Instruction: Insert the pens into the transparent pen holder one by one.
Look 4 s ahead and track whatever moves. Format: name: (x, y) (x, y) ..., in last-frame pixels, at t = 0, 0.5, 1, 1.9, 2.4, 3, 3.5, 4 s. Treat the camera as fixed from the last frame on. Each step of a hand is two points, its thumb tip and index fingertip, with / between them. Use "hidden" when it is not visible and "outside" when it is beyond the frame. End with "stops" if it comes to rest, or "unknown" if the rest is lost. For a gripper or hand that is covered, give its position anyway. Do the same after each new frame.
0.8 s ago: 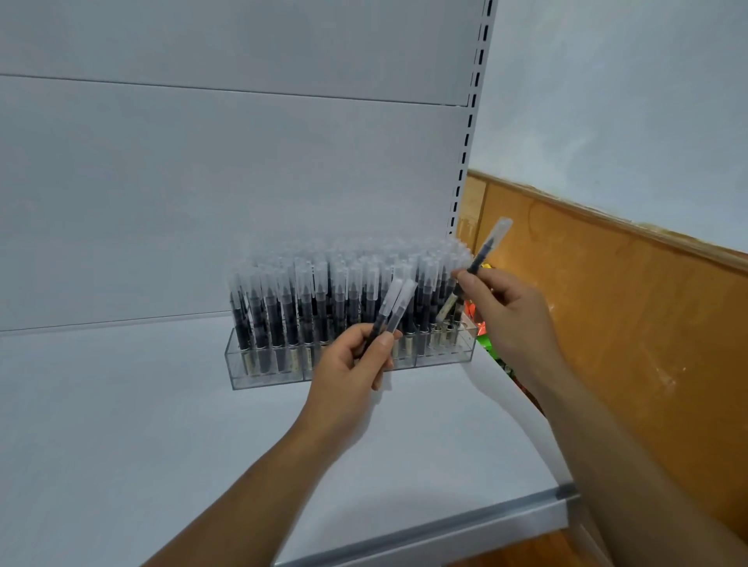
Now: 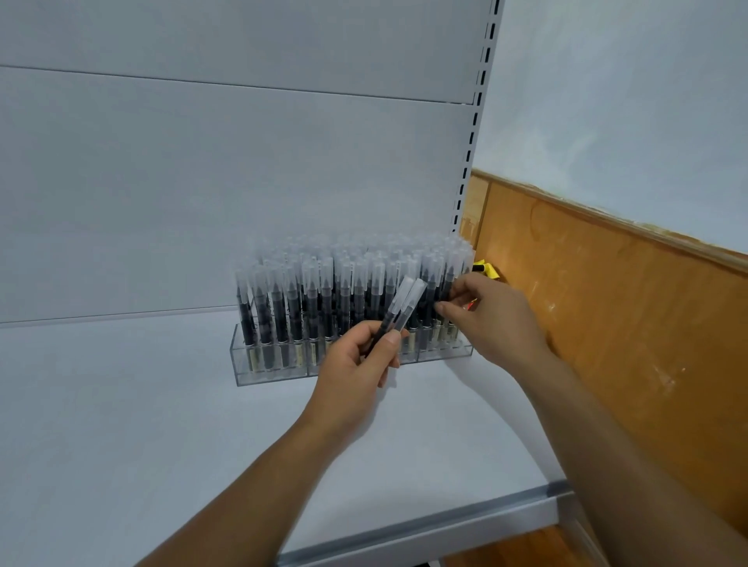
black pen with clear cap: (401, 320) (399, 320) (439, 304) (456, 300) hidden hidden hidden hidden
black pen with clear cap: (389, 318) (387, 318) (392, 326) (391, 322) (412, 335) (508, 280) (480, 279) (464, 303)
left hand: (394, 333)/(405, 340) (393, 331)/(406, 337) (403, 330)/(409, 358) (398, 329)/(409, 347) (426, 342)/(420, 373) (389, 370)/(388, 331) (383, 372)/(386, 333) (382, 371)/(385, 332)
right hand: (437, 301)/(449, 299) (442, 311)/(447, 303) (442, 298)/(440, 306) (456, 293)/(462, 298) (416, 327)/(415, 342) (519, 265)/(518, 269) (479, 263)/(486, 267) (461, 293)/(472, 292)

